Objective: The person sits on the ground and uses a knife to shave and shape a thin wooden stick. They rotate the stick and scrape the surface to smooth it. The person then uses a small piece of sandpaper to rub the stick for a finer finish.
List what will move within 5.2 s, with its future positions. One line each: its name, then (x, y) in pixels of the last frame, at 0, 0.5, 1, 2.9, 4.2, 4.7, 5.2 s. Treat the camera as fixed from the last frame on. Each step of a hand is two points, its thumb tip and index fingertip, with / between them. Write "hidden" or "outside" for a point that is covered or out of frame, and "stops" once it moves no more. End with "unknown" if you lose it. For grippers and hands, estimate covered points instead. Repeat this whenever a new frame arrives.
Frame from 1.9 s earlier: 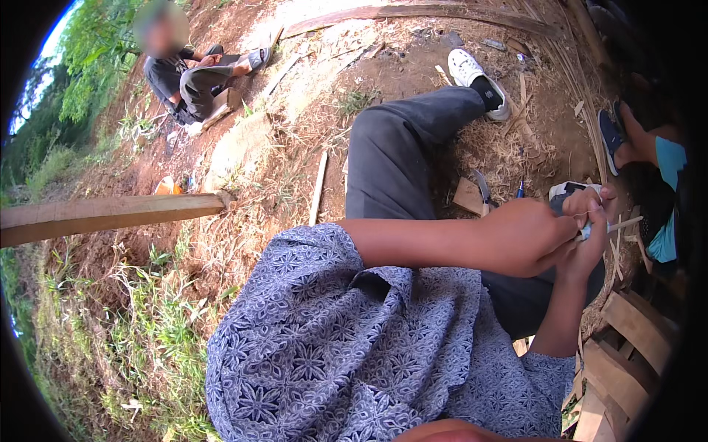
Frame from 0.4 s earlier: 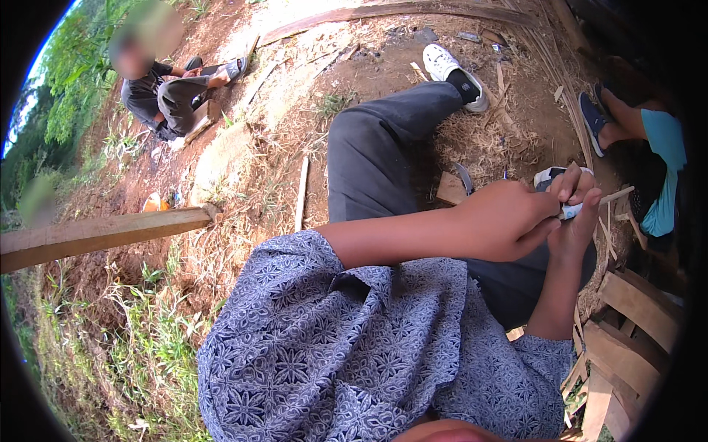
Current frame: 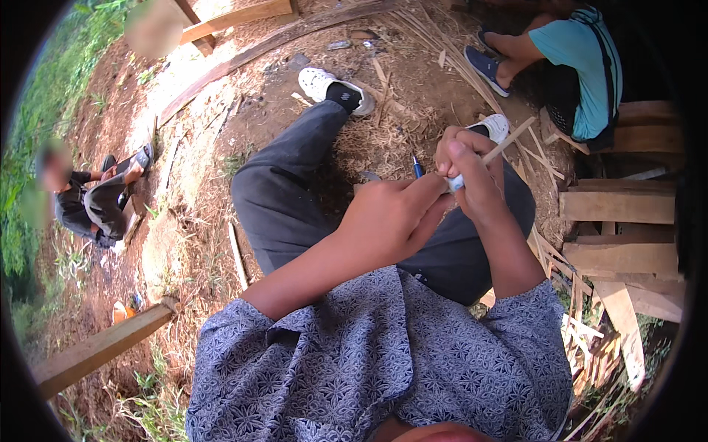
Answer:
thin wooden stick: (490, 157) (493, 166) (490, 169) (498, 139) (495, 143) (489, 151) (460, 122)
small blue-patterned sandpaper piece: (456, 182) (468, 187) (504, 151) (470, 166) (509, 123) (503, 133) (482, 109)
left hand: (446, 206)/(438, 196) (448, 220)/(446, 210) (449, 215)/(446, 207) (450, 192)/(437, 228) (458, 193)/(446, 222) (448, 193)/(441, 222) (411, 165)/(419, 187)
right hand: (450, 143)/(458, 172) (461, 138)/(467, 171) (509, 107)/(506, 140) (467, 117)/(475, 144) (504, 90)/(509, 122) (518, 98)/(504, 134) (491, 103)/(475, 101)

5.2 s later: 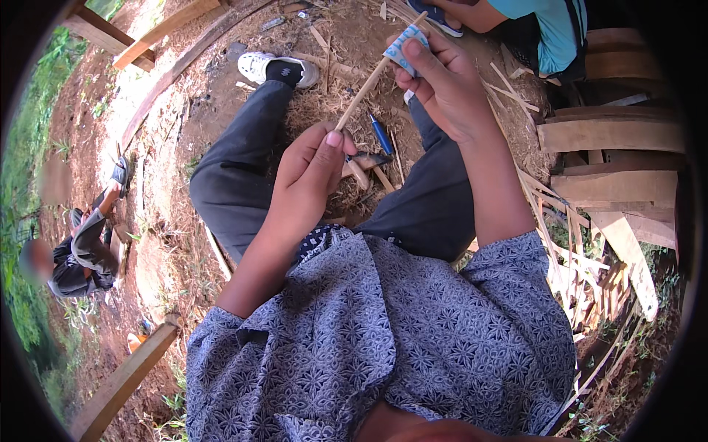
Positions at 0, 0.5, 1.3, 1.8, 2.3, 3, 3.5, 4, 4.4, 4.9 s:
thin wooden stick: (379, 70) (376, 72) (391, 65) (406, 68) (397, 66) (284, 34) (321, 19) (323, 33) (321, 35) (340, 28)
small blue-patterned sandpaper piece: (406, 49) (408, 45) (362, 101) (387, 95) (376, 97) (286, 78) (325, 28) (336, 26) (329, 33) (345, 23)
left hand: (334, 131)/(351, 152) (328, 138)/(336, 149) (341, 120)/(349, 133) (346, 123)/(350, 132) (331, 125)/(334, 132) (263, 112)/(275, 129) (278, 91)/(281, 124) (292, 105)/(291, 133) (280, 107)/(282, 137) (302, 97)/(302, 139)
right hand: (413, 39)/(397, 42) (414, 48)/(402, 47) (366, 102)/(357, 104) (390, 94)/(377, 92) (375, 95)/(344, 96) (287, 74)/(301, 97) (319, 26)/(316, 46) (337, 26)/(324, 37) (331, 33)/(317, 49) (347, 24)/(332, 40)

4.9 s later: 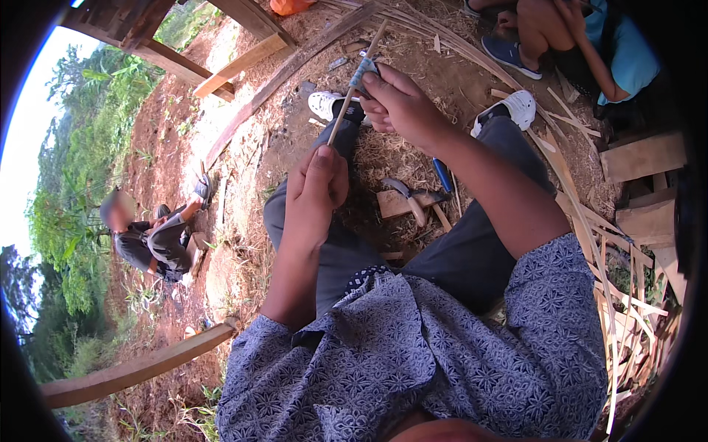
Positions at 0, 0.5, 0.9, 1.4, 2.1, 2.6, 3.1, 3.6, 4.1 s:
thin wooden stick: (356, 83) (371, 89) (370, 85) (389, 85) (392, 69) (389, 71) (408, 87) (395, 69) (411, 73)
small blue-patterned sandpaper piece: (364, 76) (382, 76) (374, 79) (395, 63) (385, 80) (384, 82) (420, 50) (397, 72) (417, 44)
left hand: (328, 148)/(332, 182) (347, 155)/(341, 170) (345, 140)/(348, 177) (370, 142)/(376, 176) (377, 124)/(379, 160) (382, 132)/(384, 167) (383, 143)/(386, 178) (374, 126)/(379, 160) (394, 134)/(394, 169)
right hand: (364, 77)/(357, 93) (385, 70)/(383, 97) (376, 74)/(370, 93) (395, 53)/(387, 81) (394, 57)/(387, 85) (386, 69)/(377, 92) (425, 39)/(415, 68) (402, 63)/(399, 88) (419, 44)/(429, 62)

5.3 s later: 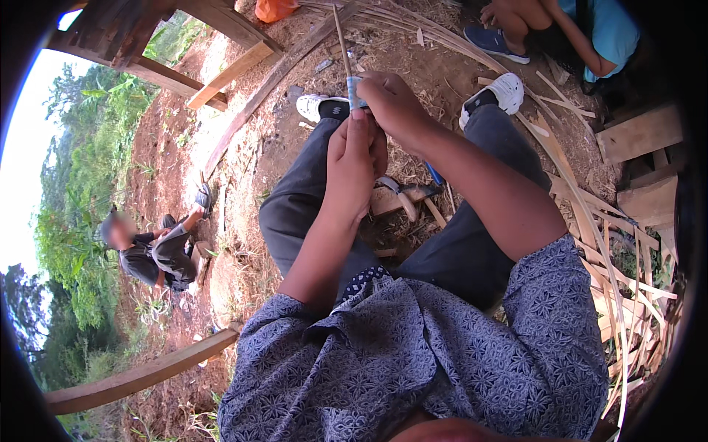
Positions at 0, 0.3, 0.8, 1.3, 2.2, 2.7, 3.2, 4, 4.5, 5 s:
thin wooden stick: (345, 59) (352, 55) (391, 74) (360, 55) (392, 88) (403, 87) (388, 64) (407, 75) stops
small blue-patterned sandpaper piece: (355, 92) (358, 91) (394, 33) (360, 91) (389, 47) (396, 39) (392, 57) (403, 31) (400, 34) (401, 37)
left hand: (364, 108)/(370, 140) (363, 114)/(370, 146) (392, 132)/(395, 164) (364, 113)/(372, 121) (400, 144)/(408, 163) (419, 154)/(424, 176) (402, 131)/(411, 151) (414, 141)/(422, 156) (402, 143)/(414, 164) (408, 137)/(418, 161)
right hand: (357, 78)/(368, 97) (365, 73)/(372, 88) (399, 30)/(402, 46) (368, 76)/(374, 95) (391, 40)/(398, 57) (395, 33)/(407, 50) (393, 50)/(404, 61) (403, 32)/(408, 43) stops

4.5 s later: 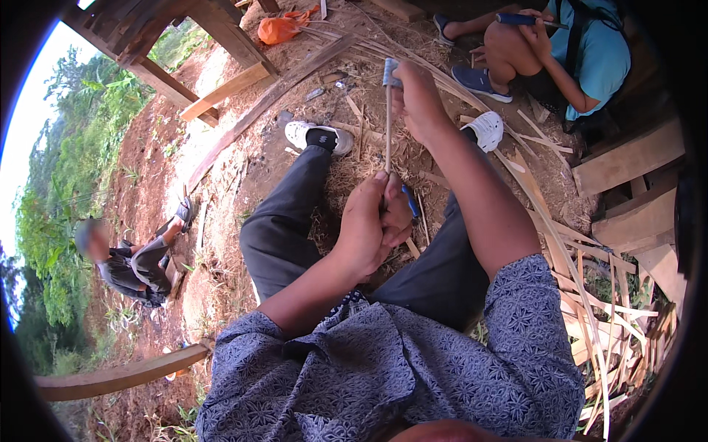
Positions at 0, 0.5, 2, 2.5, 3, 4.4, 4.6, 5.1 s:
thin wooden stick: (389, 116) (390, 114) (353, 155) (359, 176) (365, 172) (362, 161) (363, 162) (380, 165)
small blue-patterned sandpaper piece: (392, 73) (391, 76) (354, 174) (387, 137) (389, 143) (371, 150) (368, 161) (395, 155)
left hand: (383, 174)/(392, 194) (388, 169)/(396, 190) (324, 221)/(327, 245) (322, 233)/(324, 256) (327, 230)/(328, 255) (333, 226)/(331, 255) (333, 226)/(332, 251) (347, 228)/(347, 249)
right hand: (393, 73)/(394, 81) (392, 74)/(394, 84) (362, 163)/(358, 172) (389, 139)/(382, 143) (386, 144)/(380, 150) (374, 150)/(370, 155) (365, 172)/(357, 175) (393, 158)/(387, 159)

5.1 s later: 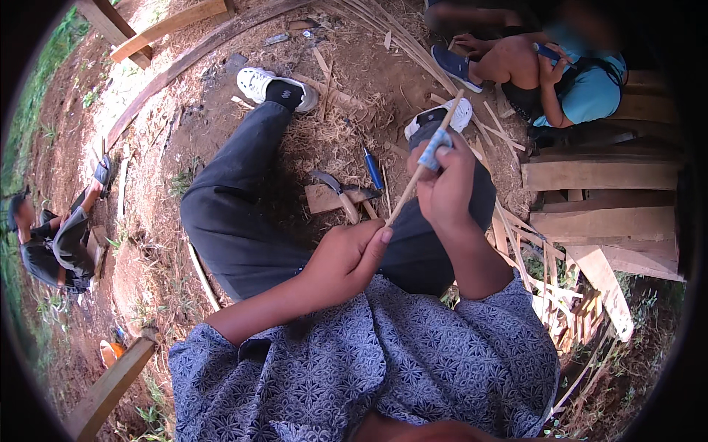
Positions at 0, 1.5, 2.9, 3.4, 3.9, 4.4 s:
thin wooden stick: (425, 159) (415, 156) (438, 183) (437, 141) (442, 151) (444, 180)
small blue-patterned sandpaper piece: (436, 149) (411, 171) (476, 135) (404, 196) (426, 176) (486, 138)
left hand: (384, 224)/(374, 245) (380, 217)/(377, 223) (386, 245)/(377, 262) (393, 226)/(384, 242) (398, 224)/(386, 241) (397, 231)/(385, 248)
right hand: (433, 152)/(425, 151) (409, 177)/(401, 175) (476, 136)/(472, 138) (434, 170)/(429, 179) (442, 166)/(432, 164) (484, 136)/(479, 137)

